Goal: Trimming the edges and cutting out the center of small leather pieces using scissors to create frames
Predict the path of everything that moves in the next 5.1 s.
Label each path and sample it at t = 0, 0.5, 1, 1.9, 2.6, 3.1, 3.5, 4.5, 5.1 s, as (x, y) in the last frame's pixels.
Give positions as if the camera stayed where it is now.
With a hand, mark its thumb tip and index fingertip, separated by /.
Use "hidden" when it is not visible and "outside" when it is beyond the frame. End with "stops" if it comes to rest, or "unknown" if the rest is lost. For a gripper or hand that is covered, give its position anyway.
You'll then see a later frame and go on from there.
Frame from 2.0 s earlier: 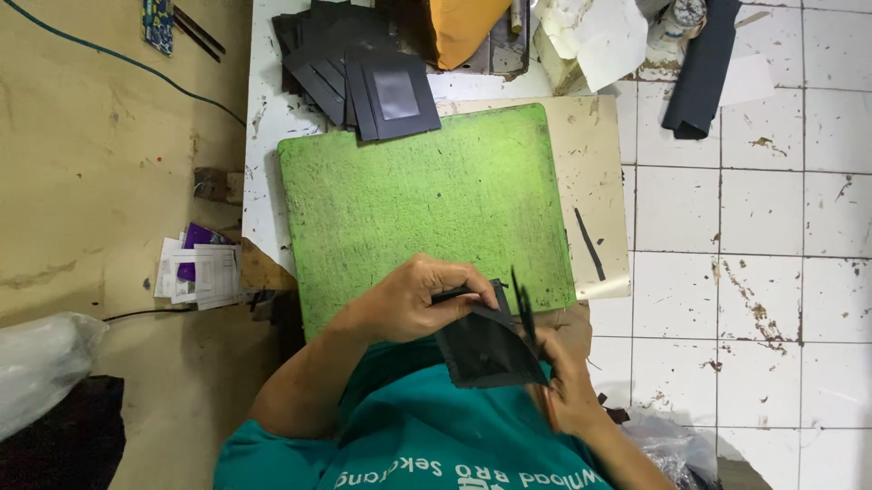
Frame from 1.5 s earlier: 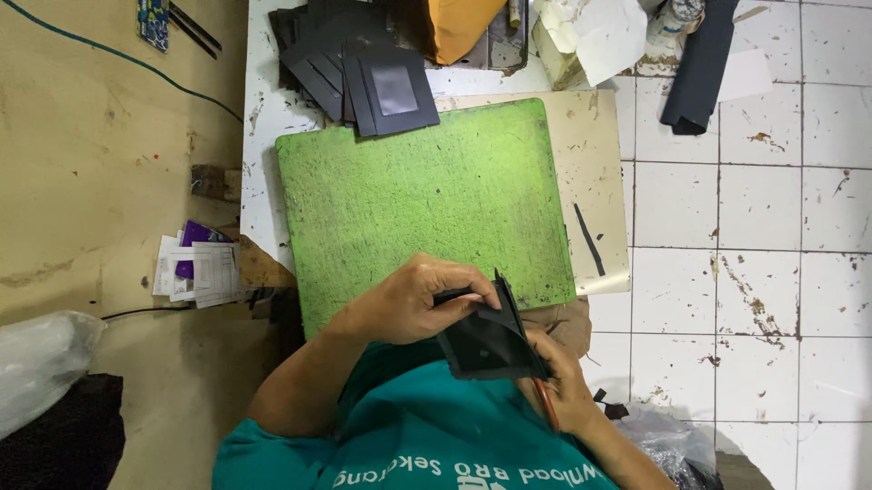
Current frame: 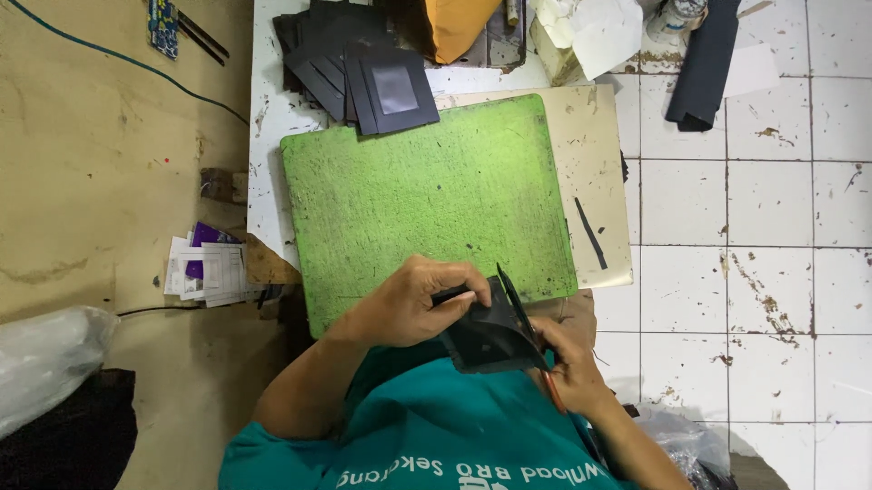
scissors with red-brown handles: (535, 343) (547, 335) (574, 296) (578, 252) (587, 190) (492, 236) (467, 262) (484, 331) (474, 314)
black leather frame piece: (490, 333) (497, 332) (495, 312) (485, 281) (485, 227) (469, 199) (461, 208) (467, 213) (473, 209)
left hand: (474, 293)/(486, 303) (486, 301)/(495, 295) (488, 277)/(493, 264) (441, 246)/(443, 259) (451, 234)/(446, 222) (455, 260)/(453, 245) (449, 251)/(453, 251) (438, 249)/(442, 254) (445, 245)/(453, 250)
right hand: (520, 360)/(514, 327) (525, 358)/(520, 329) (528, 315)/(547, 290) (530, 279)/(548, 251) (529, 199)/(554, 176) (455, 248)/(480, 230) (449, 260)/(454, 246) (519, 334)/(472, 356) (503, 318)/(455, 329)

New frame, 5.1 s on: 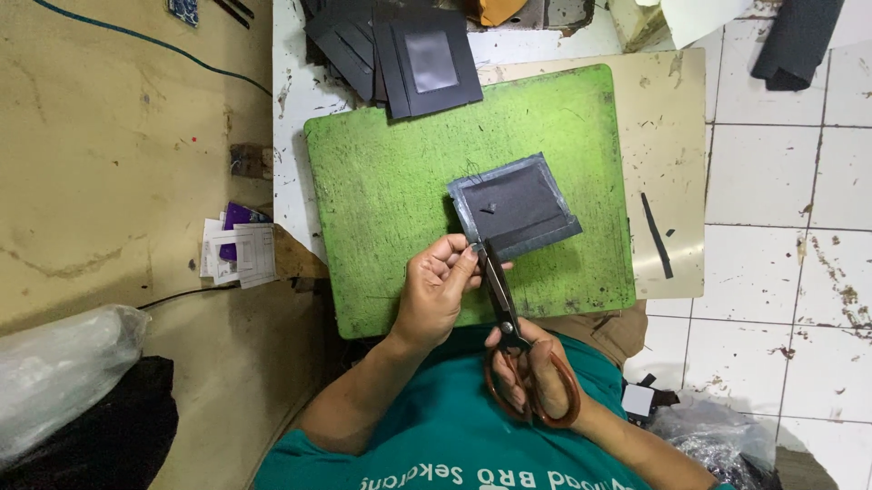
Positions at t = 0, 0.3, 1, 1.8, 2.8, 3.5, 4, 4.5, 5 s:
scissors with red-brown handles: (508, 331) (507, 327) (539, 330) (572, 337) (567, 335) (564, 338) (580, 340) (613, 335) (645, 318)
black leather frame piece: (514, 208) (514, 207) (506, 209) (383, 208) (382, 216) stops
small black leather scrap: (488, 208) (488, 209) (487, 206) (682, 188) stops
left hand: (479, 251)/(488, 256) (478, 251)/(490, 253) (468, 254)/(473, 259) (357, 233)/(345, 208) (464, 283)/(417, 187) (455, 217)/(448, 179) (427, 252)/(420, 244) (473, 268)/(464, 273) (639, 239)/(635, 242)
right hand: (542, 342)/(486, 342) (542, 344)/(487, 342) (560, 344)/(511, 348) (604, 351)/(544, 352) (597, 358)/(542, 347) (591, 359)/(540, 348) (605, 364)/(553, 352) (641, 357)/(580, 340) (688, 334)/(614, 321)

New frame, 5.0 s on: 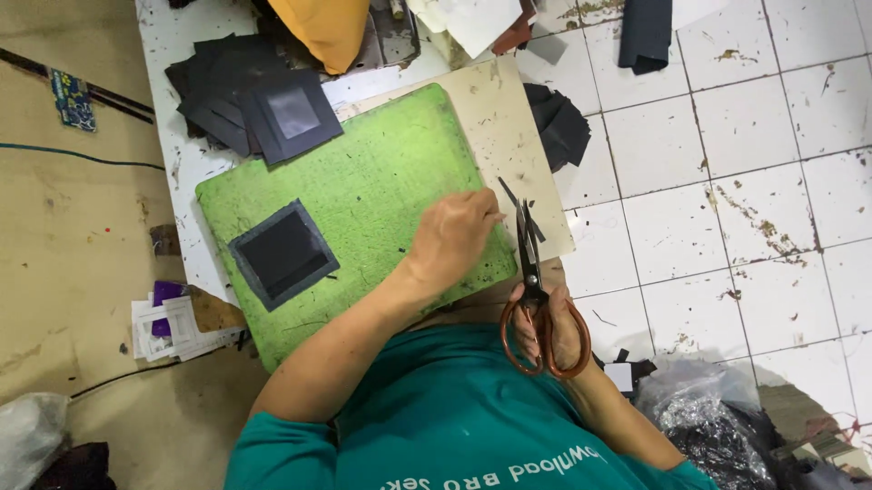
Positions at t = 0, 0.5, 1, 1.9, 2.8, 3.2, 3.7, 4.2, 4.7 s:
scissors with red-brown handles: (533, 283) (552, 275) (538, 283) (504, 282) (511, 201) (459, 259) (424, 280) (432, 275) (419, 288)
black leather frame piece: (296, 113) (296, 113) (296, 113) (291, 113) (434, 233) (410, 234) stops
short thin black leather strip: hidden hidden (513, 206) (488, 175) stops
left hand: (496, 215)/(495, 219) (509, 246)/(515, 220) (519, 200)/(526, 193) (302, 159)/(287, 139) (384, 284)/(399, 268) (403, 284)/(409, 270) (401, 284)/(413, 283) (396, 285)/(410, 296) (405, 289)/(412, 285)
right hand: (567, 286)/(511, 294) (585, 279)/(528, 286) (563, 285)/(513, 300) (528, 285)/(484, 299) (468, 234)/(483, 210) (434, 250)/(448, 229) (403, 288)/(405, 273) (411, 289)/(418, 269) (406, 288)/(402, 277)

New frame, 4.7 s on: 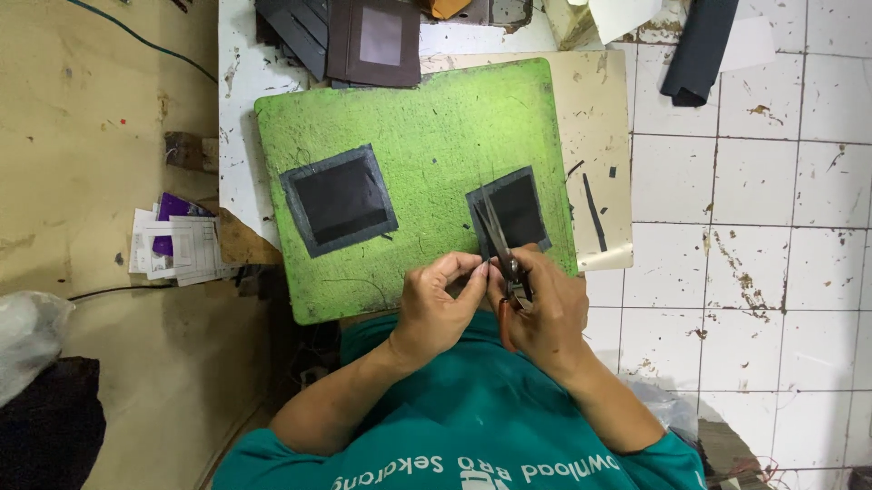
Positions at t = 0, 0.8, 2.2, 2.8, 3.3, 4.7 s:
scissors with red-brown handles: (512, 272) (523, 306) (520, 306) (514, 299) (517, 299) (661, 264)
black leather frame piece: (508, 214) (510, 197) (521, 177) (523, 183) (527, 184) (614, 309)
left hand: (487, 268)/(493, 265) (469, 237)/(472, 241) (480, 228)/(484, 239) (483, 231)/(487, 240) (488, 233)/(495, 243) (595, 153)/(609, 145)
right hand: (494, 268)/(499, 256) (540, 312)/(503, 317) (554, 308)/(494, 330) (547, 303)/(488, 316) (537, 306)/(494, 322) (609, 293)/(619, 261)

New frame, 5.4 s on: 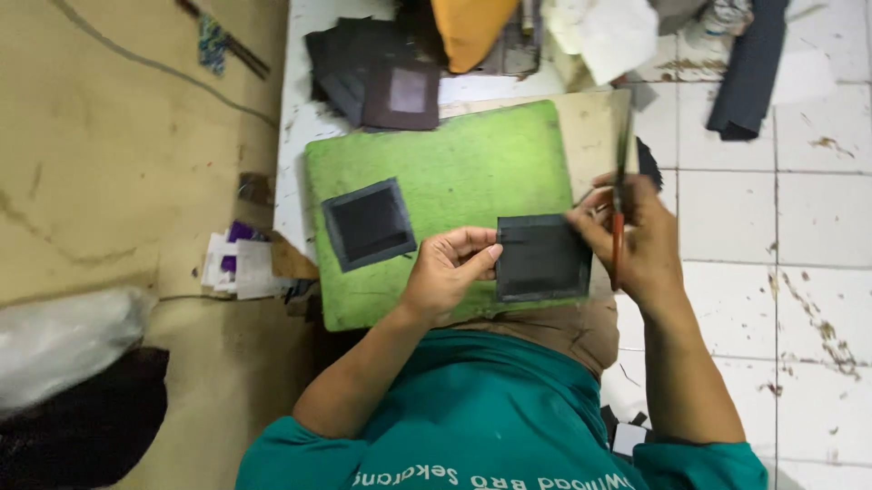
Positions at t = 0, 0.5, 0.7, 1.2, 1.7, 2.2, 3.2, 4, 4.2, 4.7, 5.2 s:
scissors with red-brown handles: (620, 197) (512, 248) (509, 259) (511, 264) (522, 254) (510, 261) (526, 250) (536, 243) (573, 240) (564, 342) (571, 349)
black leather frame piece: (542, 257) (516, 230) (515, 232) (516, 232) (516, 233) (516, 232) (518, 234) (518, 231) (511, 211) (524, 227) (532, 222)
left hand: (503, 253)/(505, 240) (486, 260)/(490, 245) (485, 260)/(488, 248) (486, 262)/(493, 251) (486, 259)/(493, 249) (487, 263)/(495, 252) (491, 256)/(499, 252) (488, 257)/(496, 257) (476, 245)/(485, 245) (506, 299)/(502, 286) (532, 273)/(531, 267)
right hand: (557, 231)/(580, 200) (480, 250)/(494, 238) (481, 253)/(493, 241) (486, 256)/(494, 246) (495, 258)/(503, 246) (488, 256)/(497, 247) (493, 254)/(510, 241) (506, 250)/(515, 236) (526, 259)/(545, 240) (588, 352)/(543, 358) (600, 349)/(553, 371)

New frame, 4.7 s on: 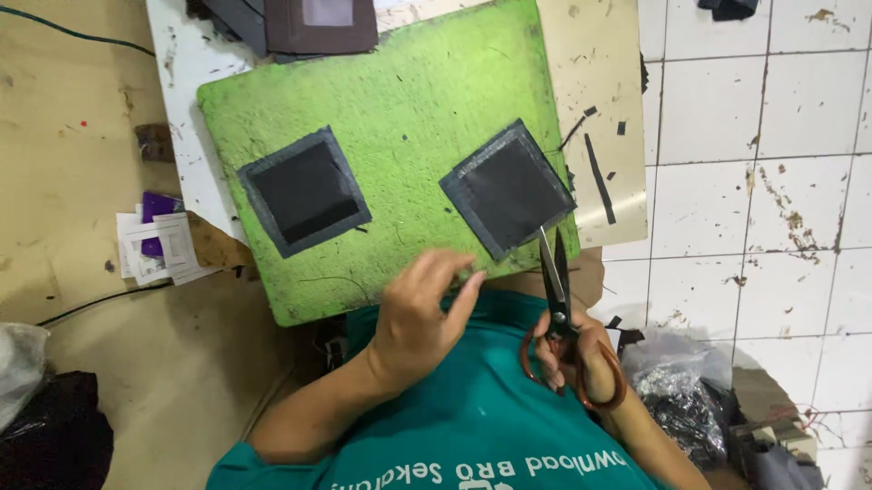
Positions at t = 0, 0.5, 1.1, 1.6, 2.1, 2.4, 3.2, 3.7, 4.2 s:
scissors with red-brown handles: (560, 317) (567, 320) (582, 308) (582, 304) (584, 301) (582, 302) (583, 307) (653, 284) (629, 269)
black leather frame piece: (507, 188) (517, 180) (521, 177) (521, 177) (526, 172) (528, 174) (527, 176) (521, 178) (521, 181)
left hand: (491, 282)/(484, 266) (519, 244)/(518, 235) (525, 239)/(522, 235) (529, 239)/(536, 224) (547, 226)/(552, 216) (558, 216)/(561, 208) (546, 213)/(561, 210) (543, 215)/(554, 212) (538, 214)/(550, 216)
right hand: (589, 333)/(535, 333) (602, 323)/(546, 343) (622, 308)/(561, 330) (633, 307)/(556, 327) (625, 305)/(564, 328) (621, 305)/(560, 322) (637, 306)/(563, 319) (704, 287)/(623, 287) (675, 276)/(591, 288)

